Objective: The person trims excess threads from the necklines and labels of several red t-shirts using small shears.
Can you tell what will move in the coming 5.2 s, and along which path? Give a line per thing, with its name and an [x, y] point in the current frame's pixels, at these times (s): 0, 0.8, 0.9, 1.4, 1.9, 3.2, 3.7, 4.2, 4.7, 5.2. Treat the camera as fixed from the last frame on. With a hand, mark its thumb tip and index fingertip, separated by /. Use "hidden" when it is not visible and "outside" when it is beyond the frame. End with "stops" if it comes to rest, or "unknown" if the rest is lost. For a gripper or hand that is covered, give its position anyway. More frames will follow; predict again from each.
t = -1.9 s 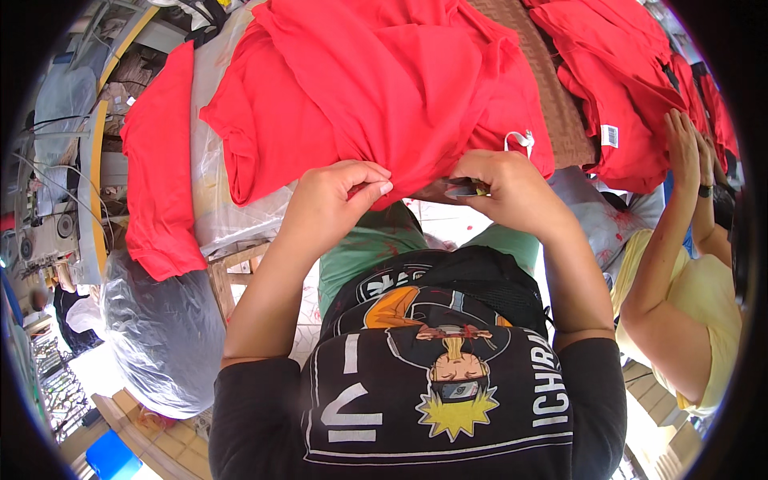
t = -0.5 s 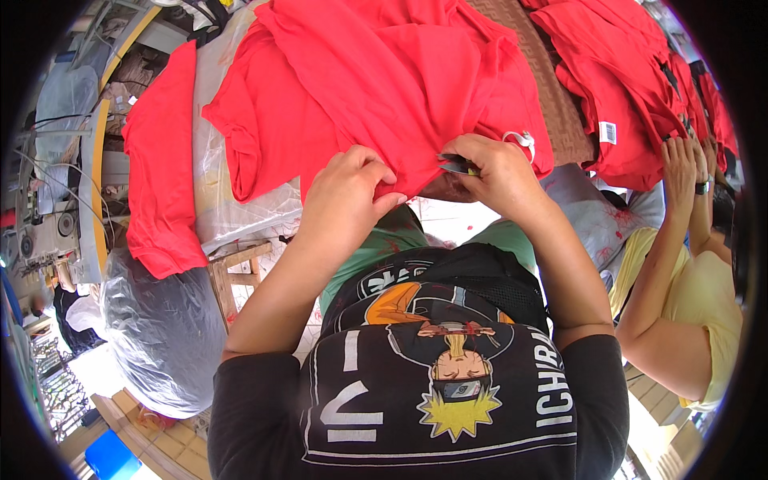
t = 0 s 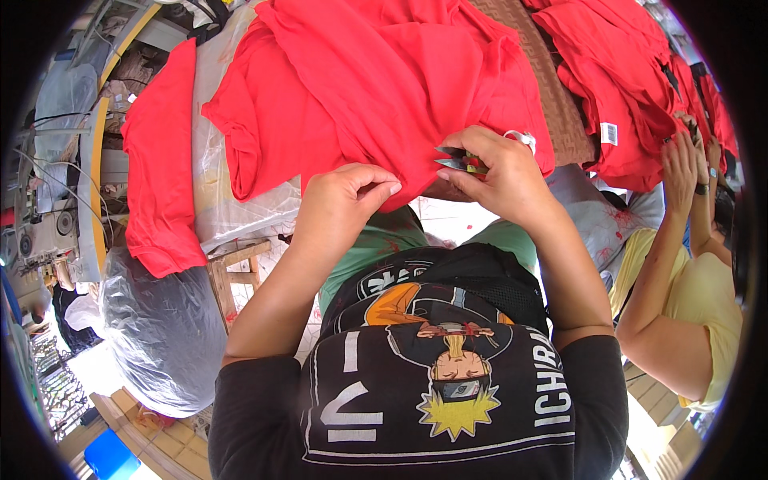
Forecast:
red t-shirt: [378, 94] [378, 96] [377, 96] [375, 96] [372, 96] [368, 80] [371, 84] [371, 83] [373, 85] [377, 89]
small thread shears: [462, 161] [461, 163] [461, 164] [436, 180] [428, 171] [480, 111] [531, 92] [434, 126] [429, 140] [435, 141]
left hand: [393, 190]/[389, 182] [396, 200]/[390, 198] [397, 201]/[395, 198] [399, 199]/[400, 193] [400, 200]/[401, 194] [286, 150]/[286, 130] [326, 132]/[325, 130] [389, 142]/[392, 133] [390, 143]/[390, 136] [402, 184]/[402, 163]
right hand: [453, 176]/[449, 150] [455, 177]/[451, 150] [452, 180]/[449, 151] [439, 192]/[431, 168] [432, 180]/[425, 163] [461, 108]/[461, 85] [514, 85]/[517, 79] [420, 141]/[425, 120] [425, 150]/[425, 135] [431, 147]/[430, 133]

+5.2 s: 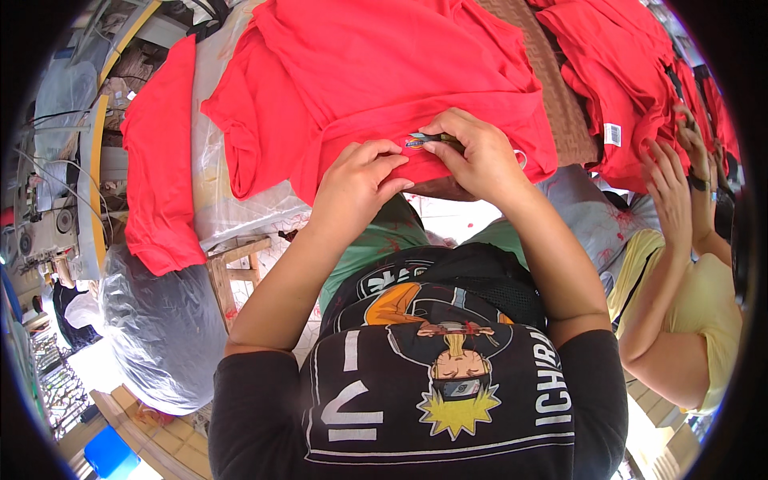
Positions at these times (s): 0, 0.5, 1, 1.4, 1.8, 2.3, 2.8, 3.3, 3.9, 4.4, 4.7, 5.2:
red t-shirt: [378, 86] [376, 87] [374, 83] [364, 92] [364, 92] [342, 67] [339, 48] [314, 45] [353, 27] [362, 45] [370, 34] [391, 56]
small thread shears: [437, 139] [440, 139] [427, 148] [459, 114] [504, 100] [591, 72] [518, 61] outside [617, 121] [496, 103] [498, 75] [507, 112]
left hand: [403, 182]/[404, 161] [387, 148]/[388, 146] [384, 136]/[388, 138] [317, 233]/[324, 226] [326, 146]/[323, 129] [120, 157]/[121, 146] [389, 163]/[368, 123] [302, 150]/[301, 140] [188, 115]/[186, 105] [441, 134]/[442, 112] [397, 73]/[401, 66] [455, 137]/[457, 93]
right hand: [433, 146]/[432, 131] [432, 145]/[432, 132] [426, 155]/[424, 142] [452, 123]/[449, 107] [485, 107]/[490, 82] [577, 78]/[586, 63] [502, 52]/[499, 46] outside [591, 124]/[585, 81] [499, 109]/[479, 83] [471, 84]/[462, 68] [481, 113]/[477, 118]

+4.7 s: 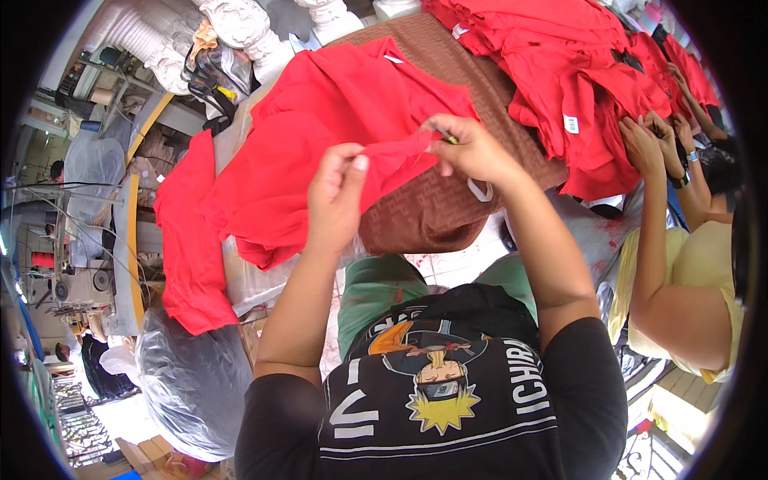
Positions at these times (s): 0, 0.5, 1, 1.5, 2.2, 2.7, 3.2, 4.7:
red t-shirt: [336, 134] [354, 149] [357, 153] [357, 151] [358, 153] [358, 154] [354, 156] [374, 148]
small thread shears: [448, 137] [462, 167] [467, 172] [461, 172] [467, 169] [473, 152] [466, 147] [440, 171]
left hand: [361, 162]/[364, 154] [416, 202]/[408, 167] [418, 191]/[419, 169] [424, 190]/[424, 172] [437, 193]/[432, 178] [434, 198]/[432, 182] [430, 198]/[426, 191] [418, 184]/[414, 174]
right hand: [427, 152]/[418, 139] [439, 175]/[439, 179] [439, 189]/[440, 182] [434, 186]/[434, 180] [450, 182]/[447, 189] [447, 165]/[443, 170] [440, 163]/[437, 166] [424, 188]/[426, 173]

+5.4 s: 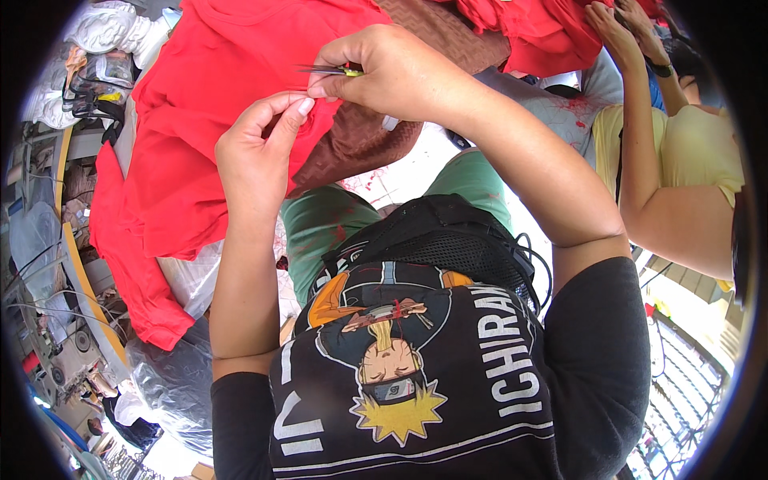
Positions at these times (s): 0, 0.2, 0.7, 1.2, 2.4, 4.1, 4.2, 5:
red t-shirt: [228, 82] [226, 83] [225, 86] [220, 103] [213, 105] [217, 103] [216, 103] [208, 110]
small thread shears: [336, 71] [334, 71] [342, 83] [393, 82] [357, 97] [369, 94] stops
left hand: [302, 104]/[300, 96] [303, 101]/[300, 92] [328, 111]/[321, 102] [333, 109]/[331, 107] [327, 103]/[322, 102] [320, 137]/[319, 117] [319, 138]/[317, 118] [310, 151]/[306, 143]
right hand: [323, 91]/[319, 78] [324, 92]/[322, 81] [330, 104]/[334, 80] [395, 96]/[378, 76] [371, 103]/[357, 87] [359, 117]/[345, 112] [357, 116]/[344, 112] [356, 111]/[340, 97]

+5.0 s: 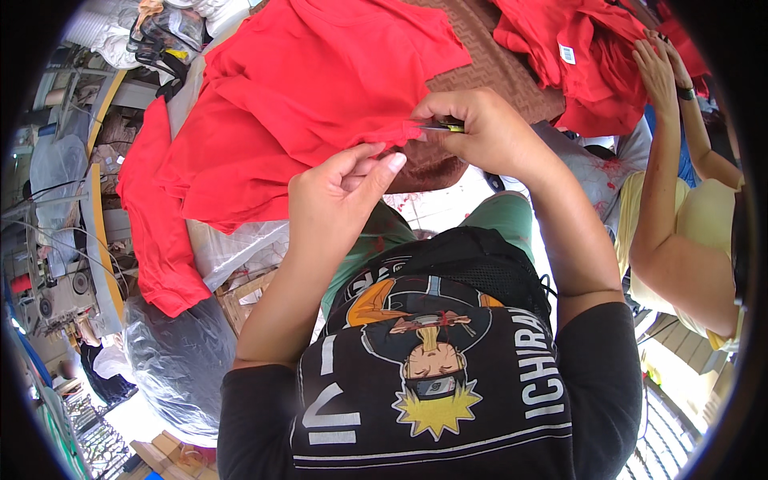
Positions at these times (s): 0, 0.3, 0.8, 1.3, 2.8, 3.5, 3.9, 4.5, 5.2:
red t-shirt: [306, 94] [302, 92] [303, 96] [304, 103] [300, 100] [311, 99] [311, 99] [311, 100] [283, 64]
small thread shears: [445, 125] [437, 134] [447, 128] [429, 156] [415, 148] [421, 125] [493, 67] [511, 56] [418, 97]
left hand: [390, 160]/[382, 152] [379, 130]/[384, 138] [376, 167]/[376, 156] [380, 181]/[384, 167] [348, 134]/[358, 129] [381, 181]/[398, 174] [378, 200]/[382, 195] [418, 158]/[436, 149] [340, 100]/[335, 91]
right hand: [432, 135]/[420, 119] [428, 144]/[416, 123] [437, 139]/[427, 116] [428, 171]/[421, 147] [409, 161]/[403, 140] [428, 133]/[425, 114] [488, 81]/[476, 40] [501, 75]/[493, 39] [376, 112]/[383, 87]

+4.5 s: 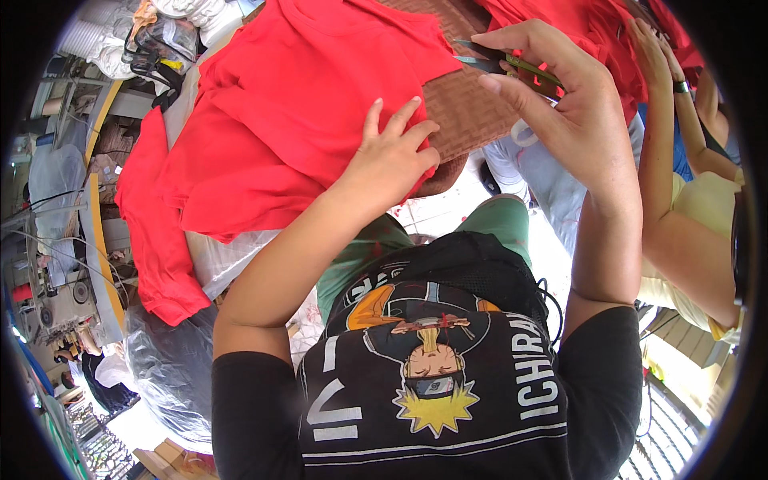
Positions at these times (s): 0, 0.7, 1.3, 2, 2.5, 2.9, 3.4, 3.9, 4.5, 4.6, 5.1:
red t-shirt: [306, 108] [277, 73] [279, 88] [283, 89] [284, 93] [283, 95] [281, 94] [284, 92] [287, 88] [287, 88] [266, 60]
small thread shears: [502, 61] [411, 104] [433, 100] [446, 121] [455, 132] [418, 119] [405, 119] [401, 121] [476, 71] [487, 65] [521, 81]
left hand: [413, 164]/[431, 155] [334, 108]/[328, 100] [392, 143]/[364, 112] [383, 140]/[373, 115] [373, 134]/[366, 110] [355, 125]/[352, 102] [357, 128]/[353, 104] [375, 137]/[365, 110] [375, 228]/[384, 146] [366, 133]/[344, 62] [372, 85]/[388, 50]
right hand: [492, 82]/[484, 45] [369, 120]/[376, 95] [386, 117]/[398, 103] [401, 126]/[399, 106] [404, 151]/[417, 119] [404, 138]/[404, 106] [393, 130]/[389, 107] [401, 132]/[393, 108] [448, 88]/[457, 50] [456, 81]/[467, 44] [460, 80]/[469, 68]

